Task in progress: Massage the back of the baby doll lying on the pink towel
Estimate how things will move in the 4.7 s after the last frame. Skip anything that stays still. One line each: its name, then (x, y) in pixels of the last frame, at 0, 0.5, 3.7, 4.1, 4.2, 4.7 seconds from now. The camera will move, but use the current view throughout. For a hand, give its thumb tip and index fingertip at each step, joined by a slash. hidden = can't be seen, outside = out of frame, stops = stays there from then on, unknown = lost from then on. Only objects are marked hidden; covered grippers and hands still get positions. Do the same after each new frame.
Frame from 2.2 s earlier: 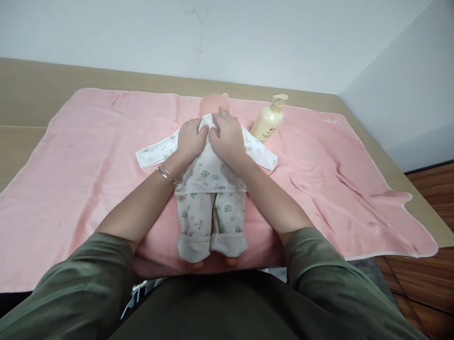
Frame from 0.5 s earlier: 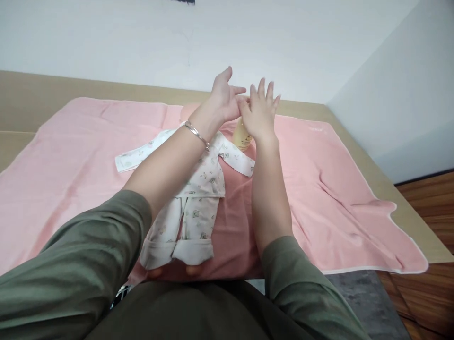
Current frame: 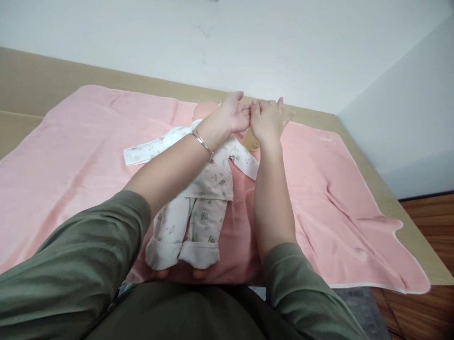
left hand: (245, 94)/(259, 95) (186, 92)/(196, 101) unknown
right hand: (257, 96)/(251, 105) (257, 99)/(253, 108) (80, 141)/(81, 74) (88, 220)/(36, 184) (98, 220)/(50, 184) (205, 123)/(192, 104)

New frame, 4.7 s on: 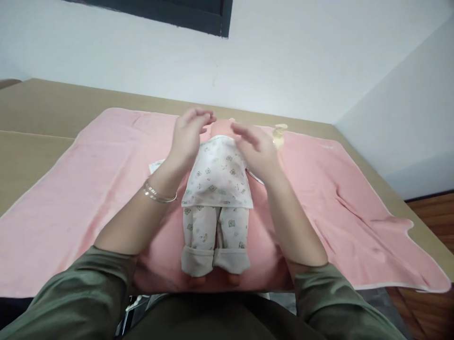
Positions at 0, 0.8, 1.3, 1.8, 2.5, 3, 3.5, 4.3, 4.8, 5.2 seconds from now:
left hand: (205, 118)/(211, 118) (210, 143)/(216, 143) (207, 145)/(213, 143) (207, 146)/(213, 144) (215, 152)/(220, 151) (221, 156)/(223, 148) (217, 147)/(216, 143) (216, 144)/(216, 148) (217, 145)/(215, 146) (219, 151)/(219, 151)
right hand: (236, 141)/(223, 126) (220, 154)/(226, 142) (225, 148)/(231, 140) (224, 147)/(230, 138) (223, 145)/(233, 139) (226, 145)/(231, 143) (223, 153)/(224, 144) (223, 152)/(228, 147) (222, 147)/(233, 140) (224, 149)/(230, 142)

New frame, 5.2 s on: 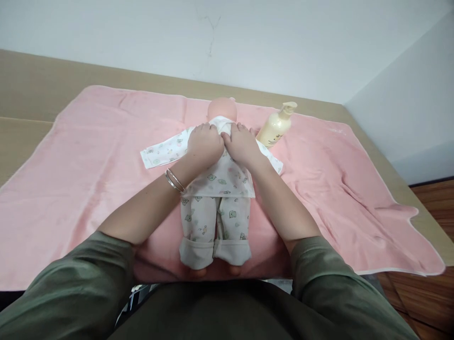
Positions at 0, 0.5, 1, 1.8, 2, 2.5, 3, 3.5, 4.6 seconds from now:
left hand: (218, 135)/(217, 136) (220, 140)/(214, 134) (210, 127)/(213, 132) (214, 122)/(215, 127) (213, 124)/(214, 126) (213, 124)/(214, 128) (216, 137)/(216, 132) (216, 144)/(219, 136) (215, 128)/(216, 131)
right hand: (223, 133)/(230, 125) (225, 128)/(228, 125) (217, 140)/(224, 127) (214, 142)/(220, 126) (216, 136)/(222, 123) (218, 130)/(228, 122) (222, 133)/(229, 124) (228, 126)/(230, 123) (218, 139)/(228, 127)

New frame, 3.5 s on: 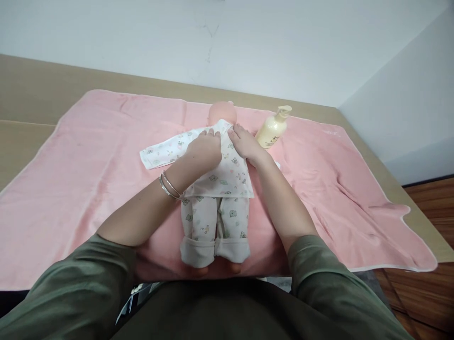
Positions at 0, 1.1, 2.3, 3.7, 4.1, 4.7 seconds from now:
left hand: (215, 145)/(218, 138) (214, 131)/(215, 133) (206, 112)/(211, 126) (262, 67)/(266, 86) (261, 81)/(280, 86) (177, 71)/(203, 67)
right hand: (226, 128)/(228, 125) (217, 141)/(227, 129) (212, 138)/(213, 122) (310, 78)/(359, 37) (267, 96)/(266, 95) (267, 112)/(268, 102)

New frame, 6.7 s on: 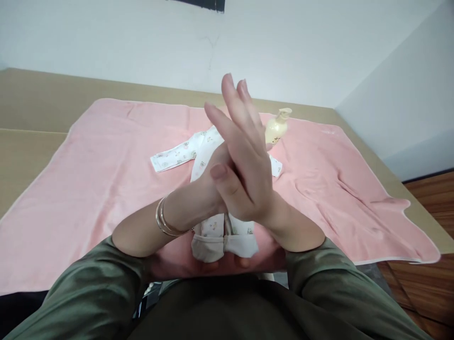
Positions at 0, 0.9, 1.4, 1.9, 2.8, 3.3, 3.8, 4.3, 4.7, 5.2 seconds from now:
baby doll in white patterned pajamas: (209, 161) (209, 161) (209, 161) (224, 182) stops
right hand: (184, 159)/(180, 101) (166, 216)/(166, 125) (155, 231)/(157, 145) (209, 159)/(209, 144) (218, 148)/(219, 132) (218, 143)/(223, 128) (223, 138)/(226, 126) (228, 132)/(233, 123) (225, 140)/(228, 139) (224, 139)/(227, 147)

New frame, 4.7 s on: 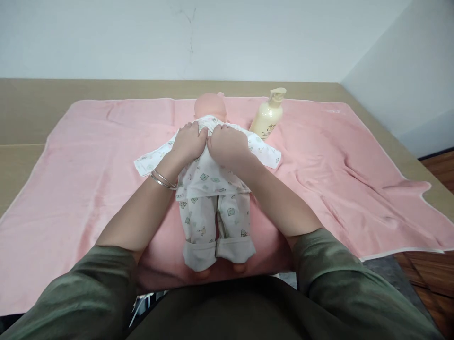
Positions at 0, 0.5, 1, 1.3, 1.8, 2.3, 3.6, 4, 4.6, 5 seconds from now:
left hand: (202, 126)/(202, 129) (205, 127)/(200, 140) (207, 131)/(204, 140) (200, 127)/(203, 137) (201, 127)/(204, 133) (203, 128)/(207, 132) (203, 127)/(204, 133) (206, 132)/(207, 123) (206, 128)/(206, 127) (209, 136)/(210, 138)
right hand: (212, 134)/(217, 132) (211, 133)/(217, 141) (211, 124)/(218, 131) (211, 134)/(215, 141) (210, 125)/(218, 128) (211, 136)/(211, 137) (214, 125)/(219, 132) (215, 126)/(220, 125) (211, 136)/(210, 131) (215, 129)/(220, 126)

